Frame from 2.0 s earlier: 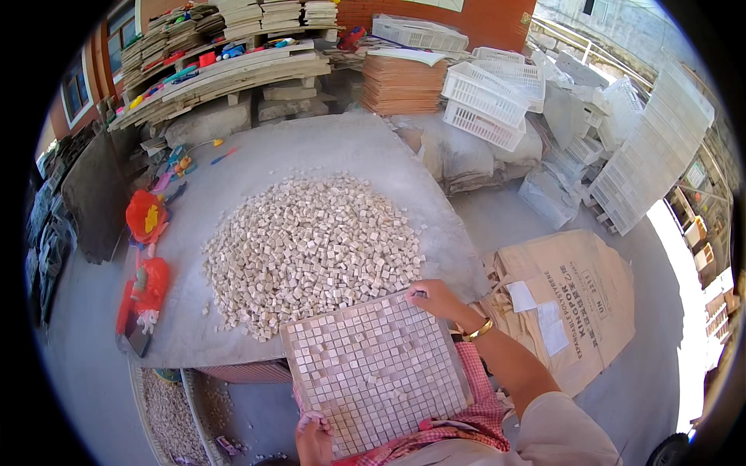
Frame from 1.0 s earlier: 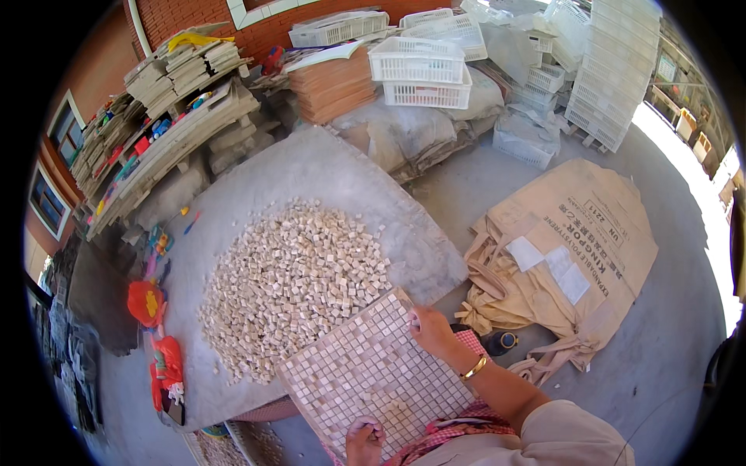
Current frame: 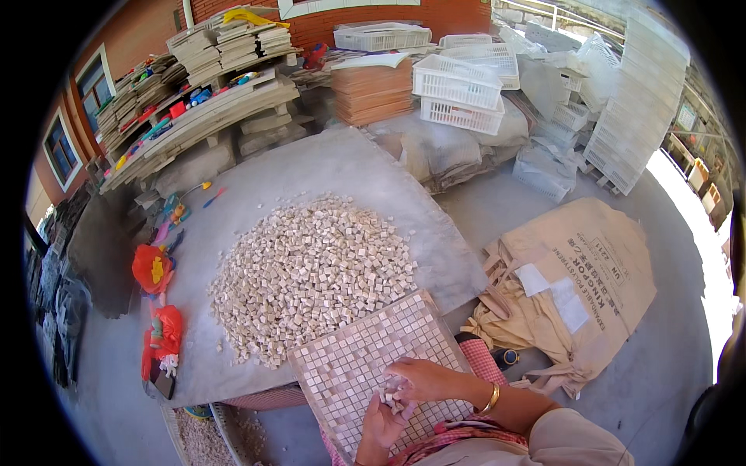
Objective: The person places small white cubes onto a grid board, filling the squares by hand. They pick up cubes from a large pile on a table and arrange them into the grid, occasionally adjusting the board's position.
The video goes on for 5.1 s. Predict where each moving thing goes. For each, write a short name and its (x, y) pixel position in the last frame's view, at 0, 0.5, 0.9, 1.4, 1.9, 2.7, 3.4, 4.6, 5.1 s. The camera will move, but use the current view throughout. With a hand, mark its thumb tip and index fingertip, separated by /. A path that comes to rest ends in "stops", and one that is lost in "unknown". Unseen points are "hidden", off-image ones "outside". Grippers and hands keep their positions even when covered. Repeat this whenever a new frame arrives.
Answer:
small handful of white cubes: (393, 398) (386, 421) (385, 421) (389, 423) (386, 423) (385, 427) (399, 426) (399, 432) (354, 427)
left hand: (382, 392)/(396, 388) (377, 408)/(386, 410) (375, 408)/(384, 410) (378, 411)/(388, 413) (376, 410)/(388, 411) (375, 413)/(386, 415) (396, 412)/(403, 412) (393, 416)/(406, 417) (340, 414)/(348, 412)
right hand: (396, 380)/(396, 367) (414, 315)/(426, 303) (419, 306)/(426, 297) (423, 304)/(426, 299) (421, 314)/(420, 313) (426, 324)/(421, 318) (418, 317)/(421, 313) (423, 312)/(426, 311) (425, 308)/(428, 302)

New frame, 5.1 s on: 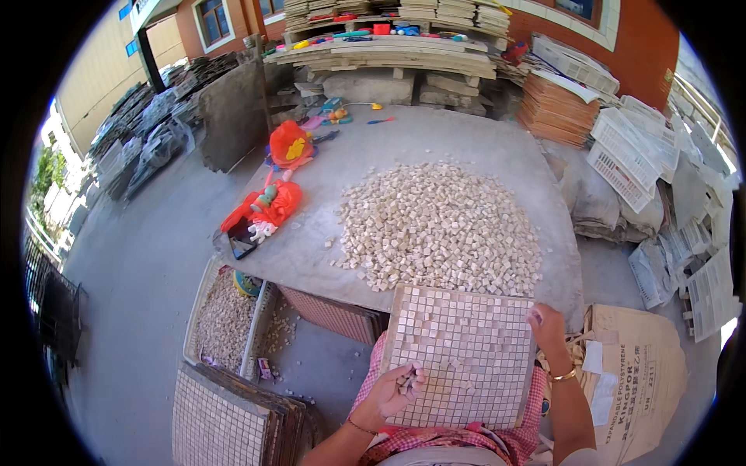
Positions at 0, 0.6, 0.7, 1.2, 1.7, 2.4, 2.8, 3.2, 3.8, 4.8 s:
large handful of white cubes: hidden hidden hidden hidden hidden (458, 228) (464, 229) (501, 264) (447, 405) (453, 399)
left hand: (404, 363)/(413, 365) (297, 273)/(295, 269) (367, 272)/(360, 259) (413, 269)/(407, 245) (415, 268)/(408, 245) (415, 268)/(408, 246) (416, 267)/(410, 246) (419, 264)/(410, 244) (429, 375)/(451, 371) (446, 381)/(461, 374)
right hand: (528, 319)/(532, 316) (528, 334)/(528, 332) (513, 315)/(514, 312) (449, 235)/(455, 217) (432, 241)/(441, 215) (442, 234)/(447, 224) (453, 226)/(456, 222) (508, 241)/(499, 246) (437, 400)/(442, 392) (476, 395)/(479, 386)

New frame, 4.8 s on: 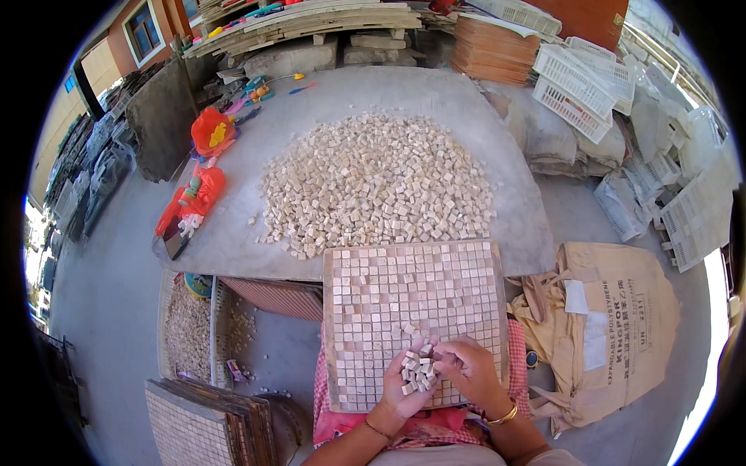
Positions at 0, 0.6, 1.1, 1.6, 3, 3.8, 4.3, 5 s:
large handful of white cubes: (417, 370) (409, 367) (405, 362) (402, 363) (423, 375) (427, 385) (401, 390) (377, 380)
left hand: (403, 351)/(420, 339) (394, 350)/(410, 333) (392, 346)/(401, 333) (392, 343)/(407, 332) (415, 350)/(438, 341) (423, 361)/(442, 360) (391, 369)/(407, 362) (361, 361)/(377, 344)
right hand: (440, 363)/(441, 350) (429, 374)/(434, 361) (435, 353)/(436, 345) (415, 373)/(414, 357) (407, 315)/(405, 302) (433, 337)/(435, 324) (432, 336)/(431, 324) (442, 363)/(443, 353)

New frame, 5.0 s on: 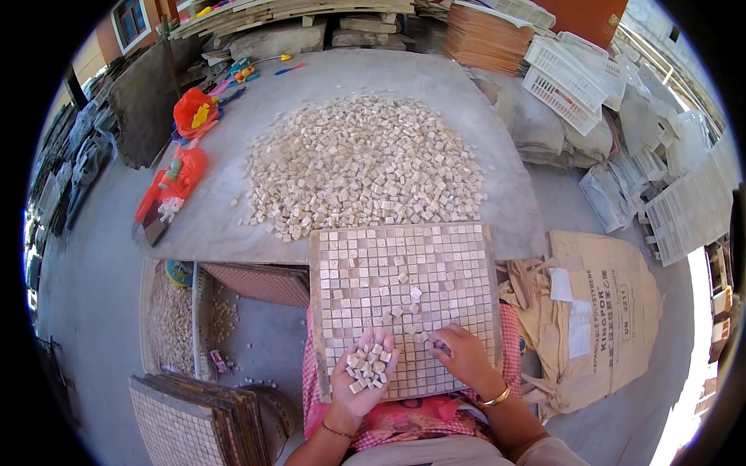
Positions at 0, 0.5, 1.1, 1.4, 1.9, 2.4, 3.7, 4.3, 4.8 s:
large handful of white cubes: (368, 367) (380, 370) (395, 378) (391, 372) (386, 363) (386, 346) (400, 339) stops
left hand: (351, 348)/(367, 329) (363, 350)/(383, 333) (381, 355)/(398, 353) (380, 350)/(405, 338) (371, 344)/(393, 323) (368, 327)/(386, 306) (384, 320)/(404, 304) (383, 321)/(405, 306) (388, 323)/(409, 310)
right hand: (434, 349)/(435, 338) (445, 341)/(438, 341) (409, 360)/(404, 351) (416, 355)/(415, 352) (409, 375)/(413, 368) (423, 346)/(415, 336) (404, 359)/(402, 348) (399, 364)/(405, 351) (401, 357)/(406, 343)

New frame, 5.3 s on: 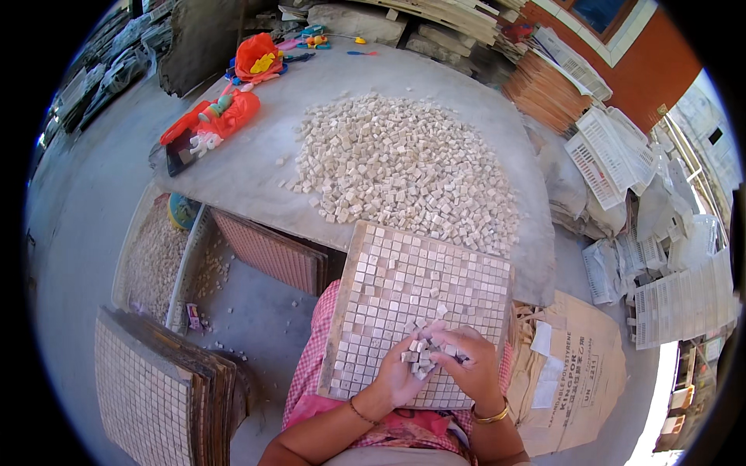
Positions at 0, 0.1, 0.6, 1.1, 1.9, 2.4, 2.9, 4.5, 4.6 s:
large handful of white cubes: (421, 355) (421, 356) (424, 352) (421, 352) (410, 343) stops
left hand: (413, 331)/(439, 326) (414, 333)/(436, 330) (415, 331)/(441, 321) (410, 330)/(440, 317) (396, 324)/(427, 308) (400, 323)/(429, 308) stops
right hand: (432, 358)/(438, 338) (427, 357)/(432, 334) (476, 355)/(464, 348) (434, 373)/(432, 358) (435, 351)/(435, 339) (431, 361)/(432, 349) (452, 357)/(447, 345) (457, 365)/(457, 352) (452, 364)/(456, 352)

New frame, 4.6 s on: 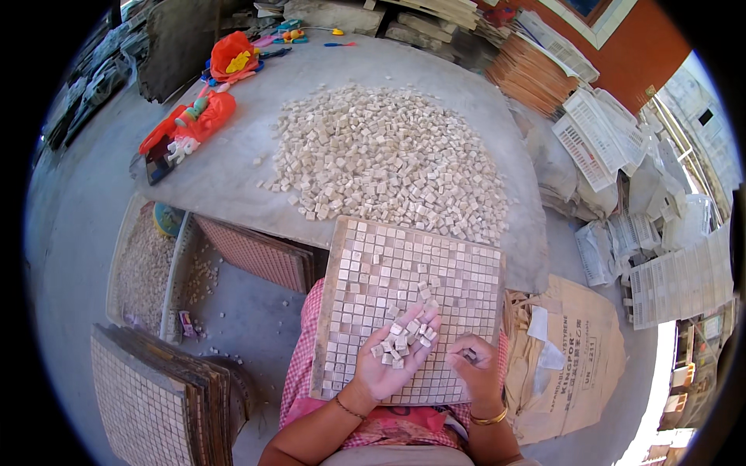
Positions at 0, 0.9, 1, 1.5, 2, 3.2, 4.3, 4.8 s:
large handful of white cubes: (403, 341) (404, 348) (404, 348) (402, 344) (407, 345) (409, 348) (403, 354) (403, 357)
left hand: (391, 324)/(420, 306) (396, 330)/(426, 310) (397, 329)/(427, 311) (395, 328)/(423, 309) (394, 324)/(425, 308) (403, 326)/(432, 314) (398, 325)/(433, 319) (404, 329)/(436, 321)
right hand: (444, 360)/(449, 347) (416, 363)/(419, 345) (414, 361)/(417, 345) (413, 354)/(418, 344) (470, 347)/(450, 353) (467, 347)/(453, 338) (420, 354)/(424, 344) (421, 357)/(425, 349)

